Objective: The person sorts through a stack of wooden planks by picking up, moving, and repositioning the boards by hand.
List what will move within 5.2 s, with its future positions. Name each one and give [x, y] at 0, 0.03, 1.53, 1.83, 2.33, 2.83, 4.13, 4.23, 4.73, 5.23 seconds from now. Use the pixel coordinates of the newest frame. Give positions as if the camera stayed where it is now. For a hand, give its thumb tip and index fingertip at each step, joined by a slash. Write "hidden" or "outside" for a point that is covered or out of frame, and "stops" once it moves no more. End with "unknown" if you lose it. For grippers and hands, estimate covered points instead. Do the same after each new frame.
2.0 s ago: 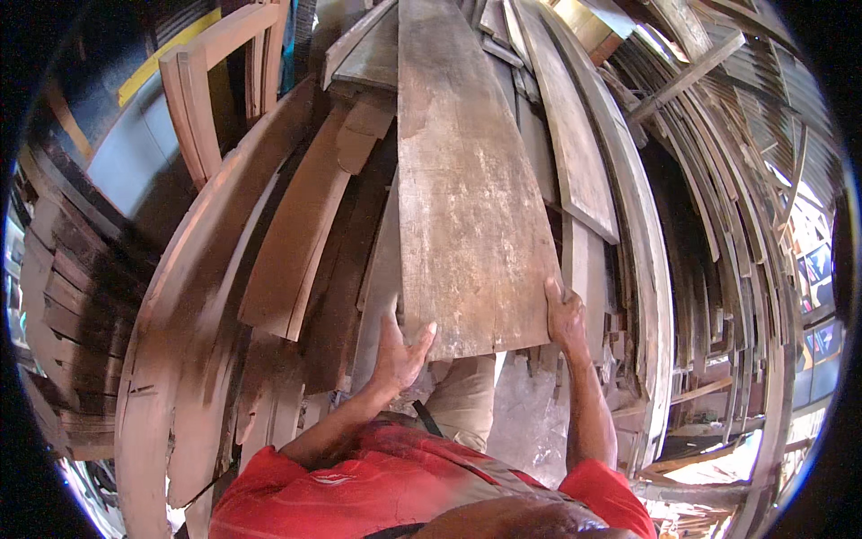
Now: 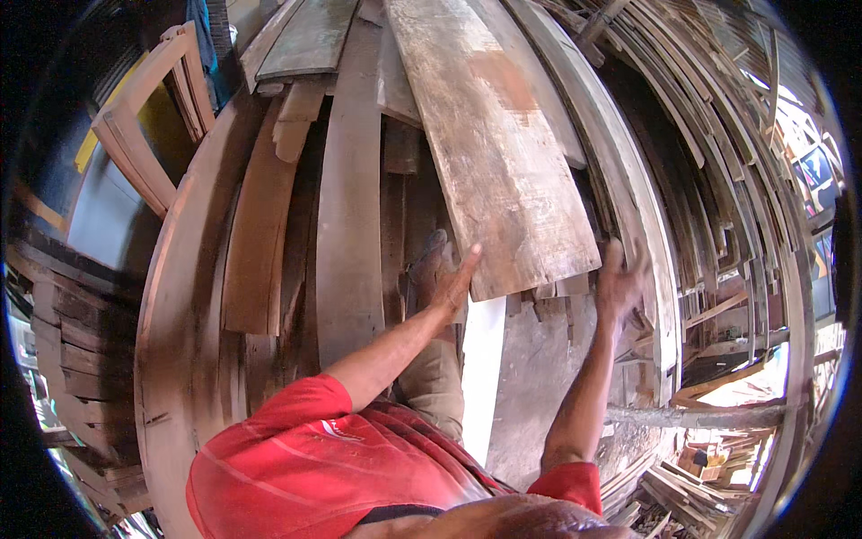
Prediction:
wide brown weathered plank: [488, 135] [486, 135] [405, 97] [449, 95] [468, 150] [476, 140] [488, 61] [512, 6] outside outside
left hand: [477, 249]/[448, 247] [477, 247]/[453, 244] [342, 192]/[354, 178] [408, 132]/[444, 115] [380, 211]/[356, 184] [380, 214]/[385, 221] [358, 98]/[402, 96] outside/[438, 13] [379, 215]/[361, 197] [299, 336]/[278, 325]
right hand: [612, 246]/[635, 243] [601, 239]/[625, 234] [391, 285]/[413, 246] [356, 269]/[387, 242] [385, 281]/[377, 269] [513, 302]/[514, 283] [672, 176]/[636, 156] [662, 56]/[633, 45] [552, 77]/[562, 83] [492, 243]/[504, 225]

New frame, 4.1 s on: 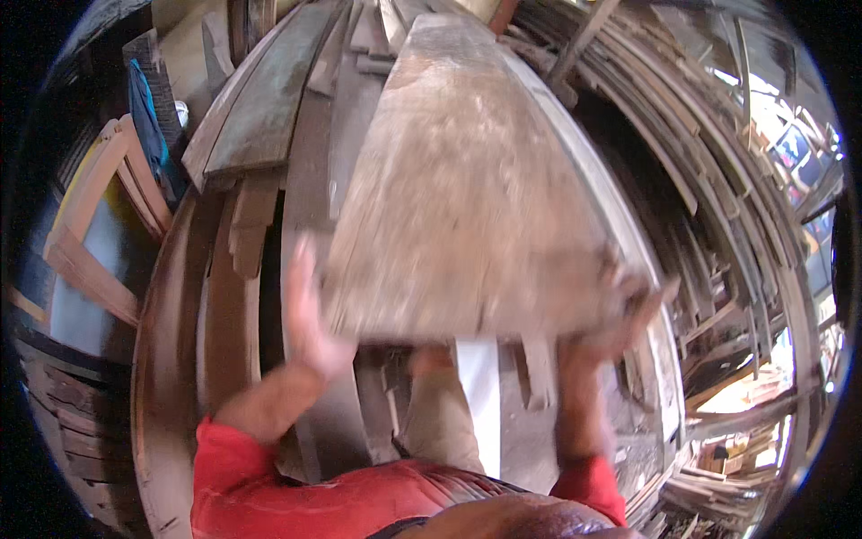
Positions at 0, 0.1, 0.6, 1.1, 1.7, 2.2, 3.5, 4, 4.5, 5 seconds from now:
wide brown weathered plank: [465, 168] [497, 78] [461, 32] stops
green-stained gray plank: [269, 92] [269, 92] [269, 92] [269, 92] [269, 92] [269, 92] [267, 102] [213, 165] [212, 222] [234, 227]
left hand: [308, 234]/[365, 211] [388, 74]/[406, 85] [357, 330]/[337, 307] [291, 434]/[269, 420] [240, 381]/[217, 369] [247, 359]/[222, 352] [255, 360]/[225, 369] [246, 357]/[222, 364] [217, 347]/[217, 347] [241, 314]/[262, 297]
right hand: [680, 284]/[641, 264] [672, 119]/[638, 105] [542, 143]/[552, 146] [480, 349]/[493, 325] [452, 372]/[465, 351] [286, 267]/[298, 245] [311, 138]/[305, 141] [276, 231]/[274, 234] [313, 317]/[315, 311] [377, 305]/[375, 311]

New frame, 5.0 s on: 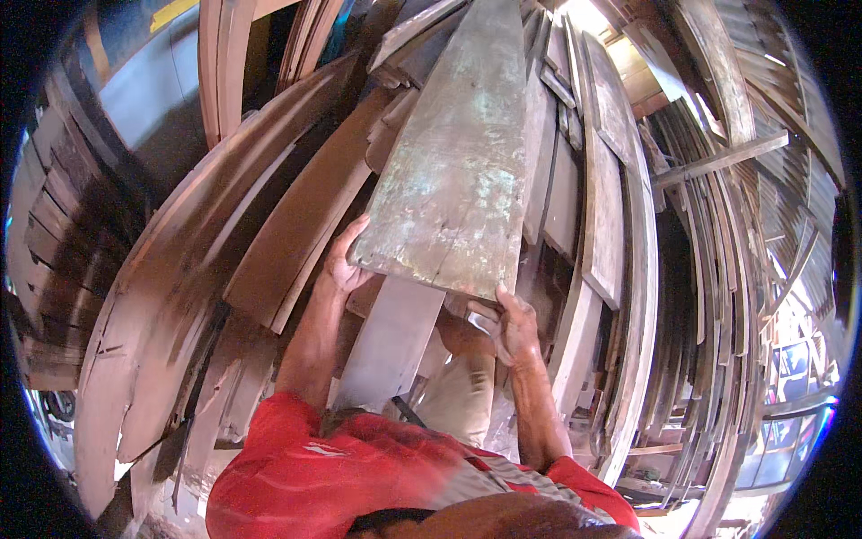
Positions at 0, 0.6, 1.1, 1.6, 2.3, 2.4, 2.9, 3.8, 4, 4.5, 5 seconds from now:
green-stained gray plank: [458, 155] [526, 150] [521, 157] [596, 179] [596, 164] [588, 161] [581, 180] [582, 172] [617, 188] [584, 194] [592, 178]
left hand: [358, 220]/[385, 217] [433, 204]/[468, 198] [483, 188]/[493, 141] [685, 297]/[663, 217] [557, 294]/[526, 279] [562, 291]/[531, 280] [576, 297]/[553, 289] [592, 228]/[579, 210] [628, 256]/[606, 233] [539, 247]/[537, 236] [550, 258]/[546, 219]
right hand: [505, 284]/[491, 287] [609, 259]/[588, 264] [529, 260]/[530, 258] [544, 298]/[561, 289] [644, 291]/[655, 291] [630, 279]/[646, 280] [619, 282]/[637, 283] [558, 279]/[539, 270] [563, 299]/[547, 286] [508, 326]/[561, 300] [533, 312]/[560, 275]

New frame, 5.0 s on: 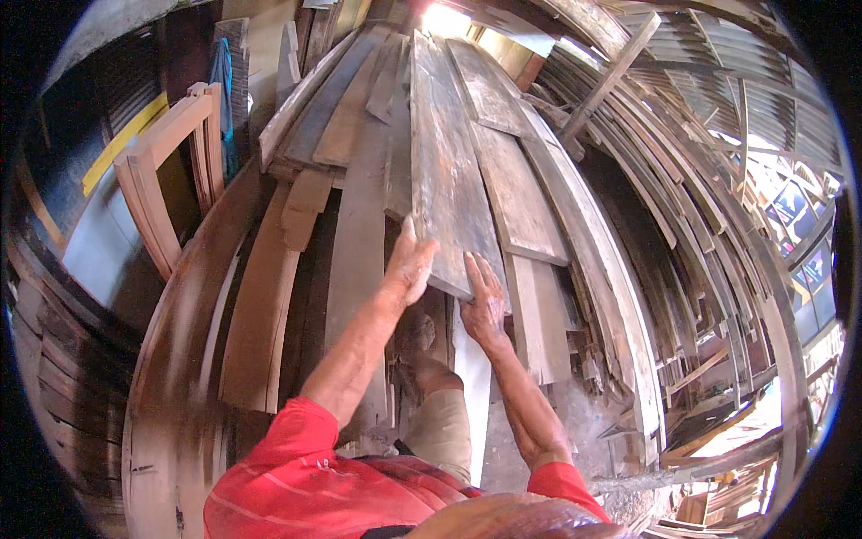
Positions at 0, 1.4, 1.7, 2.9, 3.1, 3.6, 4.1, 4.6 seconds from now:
green-stained gray plank: [447, 162] [495, 218] [491, 198] [526, 125] [526, 125] [511, 114] [514, 119] [519, 117]
left hand: [440, 245]/[430, 217] [463, 334]/[439, 286] [441, 324]/[431, 288] [417, 273]/[405, 239] [366, 310]/[346, 273] [354, 311]/[315, 284] [356, 309]/[317, 291] [353, 310]/[317, 294]
right hand: [470, 302]/[472, 258] [489, 358]/[519, 330] [482, 359]/[492, 312] [538, 234]/[548, 225] [524, 244]/[534, 236] [487, 166]/[500, 148] [495, 151]/[495, 138] [517, 154]/[525, 138]

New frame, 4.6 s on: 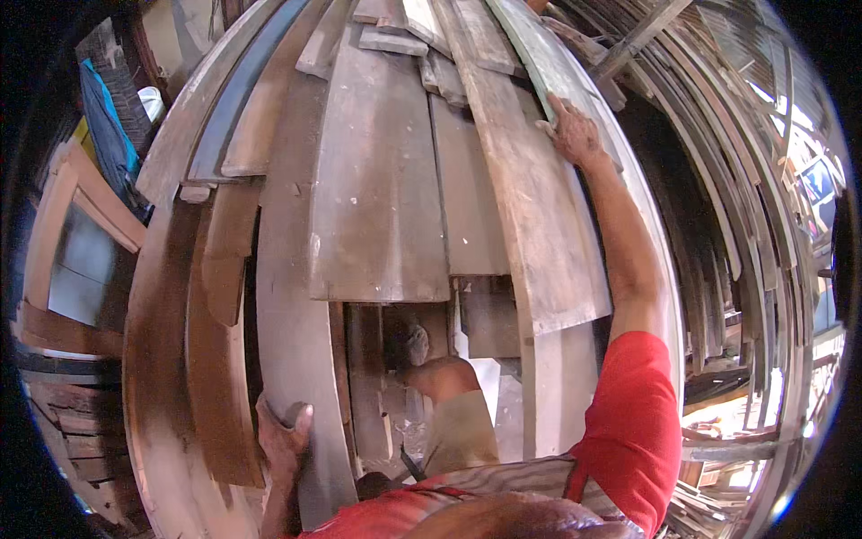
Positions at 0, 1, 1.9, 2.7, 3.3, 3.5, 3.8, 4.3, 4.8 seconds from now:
green-stained gray plank: [555, 67] [566, 61] [555, 47] [580, 76] stops
left hand: [311, 410]/[266, 388] [310, 406]/[269, 396] [310, 407]/[271, 399] [311, 392]/[272, 374] [316, 424]/[269, 397] [320, 428]/[272, 402] [314, 433]/[271, 404] [321, 421]/[283, 395] [291, 480]/[281, 472]
right hand: [545, 124]/[558, 96] [596, 141]/[604, 124] [581, 124]/[592, 119] unknown

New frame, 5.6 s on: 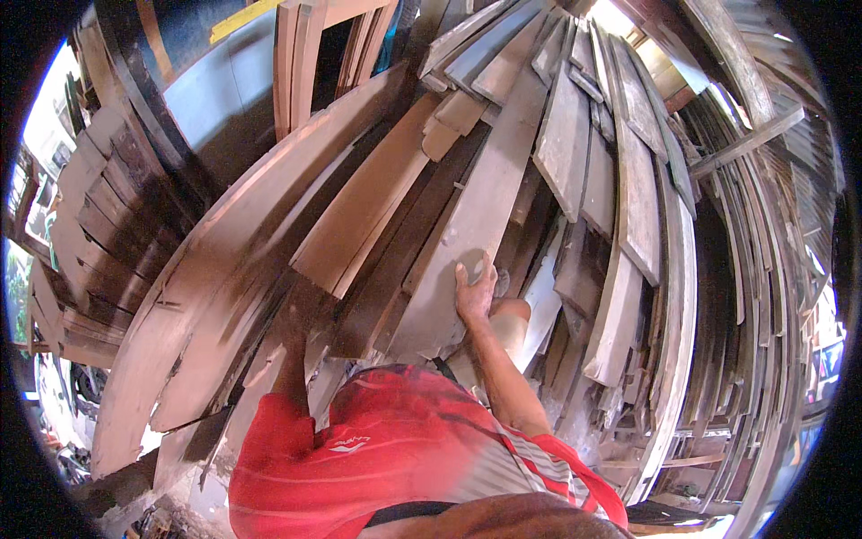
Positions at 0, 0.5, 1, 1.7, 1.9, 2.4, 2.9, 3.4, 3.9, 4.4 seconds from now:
left hand: [301, 312]/[281, 305] [317, 251]/[298, 255] [326, 260]/[311, 267] [324, 255]/[310, 261] [320, 251]/[307, 257] [315, 245]/[303, 250] [319, 247]/[306, 252] [313, 249]/[290, 253] [350, 205]/[333, 207] [342, 209]/[329, 218]
right hand: [457, 267]/[489, 252] [463, 267]/[492, 252] [470, 269]/[496, 257] [466, 270]/[494, 258] [465, 269]/[493, 259] [460, 269]/[489, 256] [463, 271]/[491, 259] [463, 269]/[490, 257] [462, 181]/[475, 156] [453, 93]/[447, 75]

